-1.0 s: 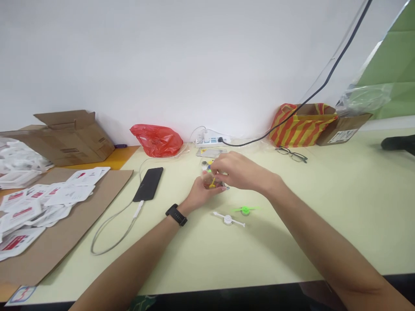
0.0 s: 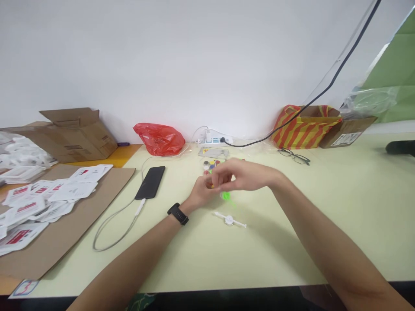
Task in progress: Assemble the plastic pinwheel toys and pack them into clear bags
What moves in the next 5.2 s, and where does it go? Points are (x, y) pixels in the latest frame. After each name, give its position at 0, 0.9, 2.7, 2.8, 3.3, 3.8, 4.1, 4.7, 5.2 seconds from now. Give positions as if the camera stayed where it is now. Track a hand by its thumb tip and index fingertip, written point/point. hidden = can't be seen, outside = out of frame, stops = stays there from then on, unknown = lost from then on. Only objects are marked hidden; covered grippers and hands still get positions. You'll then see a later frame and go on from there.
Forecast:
clear plastic bag of toys: (214, 182) (218, 183) (218, 184) (219, 181) (219, 183) (219, 178) (219, 183) (226, 198) (227, 193)
green pinwheel toy: (226, 196) (224, 179) hidden (225, 180) (226, 182) (227, 173) (225, 184) (232, 196) (233, 192)
white pinwheel toy: (229, 220) (229, 220) (218, 175) (223, 154) (222, 172) (220, 177) (218, 179) (228, 194) (230, 185)
yellow pinwheel toy: (214, 183) (217, 186) (215, 186) (216, 185) (216, 186) (217, 181) (217, 190) (218, 209) hidden
left hand: (227, 190)/(224, 187) (231, 192)/(227, 186) (227, 192)/(224, 185) (228, 192)/(226, 185) (229, 192)/(228, 186) (229, 189)/(225, 174) (229, 191)/(225, 175) (230, 185)/(229, 184) (232, 192)/(229, 188)
right hand: (222, 191)/(222, 191) (222, 171)/(225, 174) (217, 181)/(218, 179) (222, 156)/(223, 152) (226, 167)/(227, 174) (232, 161)/(231, 169) (230, 174)/(221, 179) (228, 182)/(227, 181) (232, 176)/(235, 180)

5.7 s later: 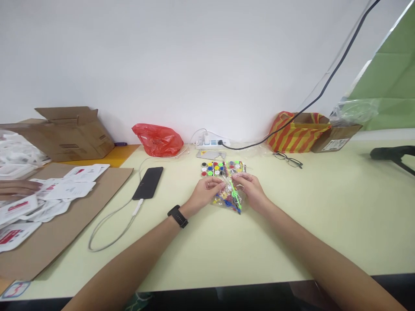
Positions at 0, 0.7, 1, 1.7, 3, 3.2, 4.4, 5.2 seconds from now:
clear plastic bag of toys: (228, 195) (233, 196) (234, 196) (240, 187) (242, 203) (245, 210) (236, 205) (228, 189)
green pinwheel toy: (234, 194) (239, 196) (240, 196) (246, 186) (247, 202) (249, 207) (242, 205) (234, 188)
yellow pinwheel toy: hidden (223, 204) (223, 204) hidden (230, 214) (233, 221) (223, 211) (218, 199)
left hand: (228, 185)/(224, 185) (229, 188)/(224, 190) (230, 187)/(224, 190) (229, 190)/(226, 200) (236, 197)/(232, 196) (237, 201)/(234, 200) (237, 193)/(232, 199) (225, 181)/(223, 184)
right hand: (232, 176)/(232, 178) (234, 174)/(235, 175) (237, 172)/(238, 176) (249, 163)/(251, 169) (238, 177)/(239, 171) (240, 178)/(237, 180) (239, 172)/(238, 176) (237, 171)/(237, 176)

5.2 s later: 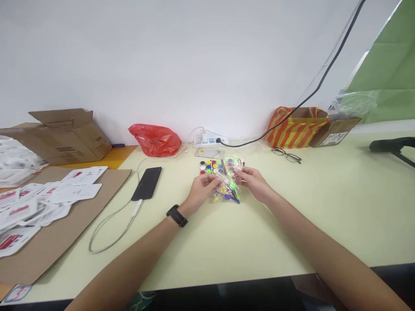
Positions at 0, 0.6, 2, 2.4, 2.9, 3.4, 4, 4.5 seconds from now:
clear plastic bag of toys: (226, 187) (231, 193) (224, 202) (224, 201) (227, 208) (224, 201) stops
green pinwheel toy: (232, 186) (235, 192) (229, 202) (229, 201) (231, 207) (229, 200) stops
yellow pinwheel toy: (217, 198) hidden (215, 217) (215, 215) (216, 222) (215, 215) (214, 213) (215, 210)
left hand: (223, 179)/(221, 182) (224, 190)/(220, 184) (213, 175)/(219, 177) (219, 181)/(218, 176) (223, 185)/(223, 184) (216, 180)/(217, 179) (217, 181)/(216, 176) (216, 179)/(213, 179)
right hand: (235, 169)/(235, 173) (235, 170)/(235, 168) (234, 178)/(229, 179) (230, 180)/(229, 173) (225, 185)/(225, 188) (231, 180)/(227, 178) (230, 179)/(228, 176) (231, 177)/(232, 177)

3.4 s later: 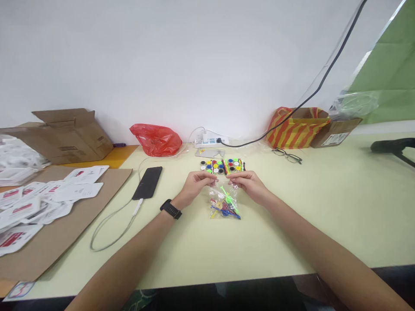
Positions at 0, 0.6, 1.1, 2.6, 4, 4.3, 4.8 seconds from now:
clear plastic bag of toys: (224, 200) (224, 200) (224, 198) (223, 202) (222, 197) (222, 194) (219, 193)
green pinwheel toy: (229, 200) (228, 198) (229, 197) (228, 200) (226, 194) (226, 191) (223, 190)
yellow pinwheel toy: (215, 214) (214, 213) (215, 210) (213, 214) (212, 209) (212, 205) (209, 202)
left hand: (216, 180)/(217, 179) (218, 180)/(216, 176) (216, 179)/(213, 178) (222, 184)/(220, 187) (218, 182)/(215, 184) (216, 182)/(216, 178) (212, 179)/(215, 176)
right hand: (231, 180)/(227, 178) (230, 179)/(228, 175) (231, 177)/(232, 177) (226, 184)/(225, 186) (227, 182)/(227, 183) (230, 180)/(228, 177) (230, 180)/(229, 181)

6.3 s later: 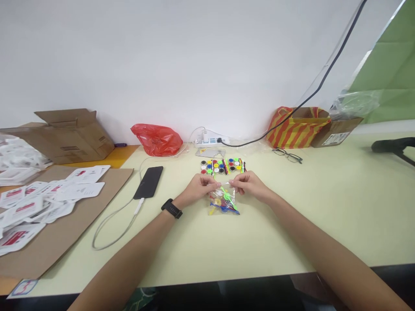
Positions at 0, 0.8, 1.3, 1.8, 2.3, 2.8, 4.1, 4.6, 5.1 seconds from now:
clear plastic bag of toys: (222, 200) (229, 204) (257, 177) (273, 173) (288, 168) stops
green pinwheel toy: (226, 196) (234, 201) (261, 176) (276, 171) (290, 167) stops
black plastic stick: (244, 166) (244, 166) (244, 166) (244, 166) (246, 159) (247, 161) (245, 162) (242, 156) (239, 154)
left hand: (222, 186)/(218, 191) (224, 187)/(219, 193) (224, 181)/(223, 188) (222, 185)/(222, 185) (220, 183)/(221, 184) (213, 177)/(214, 178) (216, 180)/(216, 181) stops
right hand: (229, 183)/(235, 191) (229, 189)/(230, 193) (258, 164)/(261, 169) (280, 173)/(278, 173) (252, 166)/(246, 160) (249, 163)/(246, 162) (246, 164)/(248, 166) (246, 163)/(240, 166) (234, 171)/(233, 168)

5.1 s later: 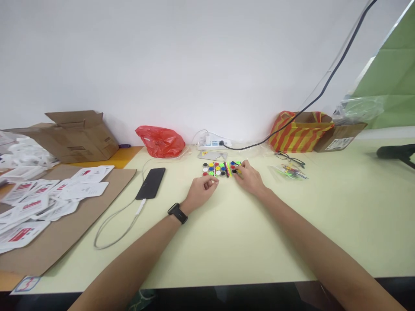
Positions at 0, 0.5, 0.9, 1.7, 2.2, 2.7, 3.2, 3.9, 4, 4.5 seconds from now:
black plastic stick: (240, 157) (234, 156) (222, 187) (227, 190) (223, 196) (221, 194) (222, 195) (223, 195) (223, 196) (233, 196)
black plastic disc: (234, 170) (235, 168) (229, 197) (226, 203) (227, 200) stops
left hand: (218, 184)/(219, 185) (218, 184)/(219, 184) (216, 179)/(220, 177) (220, 192)/(221, 193) (229, 200)/(229, 196) (229, 198)/(229, 199) (229, 198)/(229, 202) (228, 198)/(228, 202) (228, 197)/(228, 202) (227, 196)/(227, 196)
right hand: (236, 174)/(235, 171) (235, 172)/(236, 169) (232, 205)/(229, 202) (233, 189)/(232, 193) (230, 194)/(230, 195) (229, 195)/(231, 197) (228, 197)/(230, 197) (228, 198)/(230, 196) (229, 198)/(230, 196) (232, 192)/(232, 193)

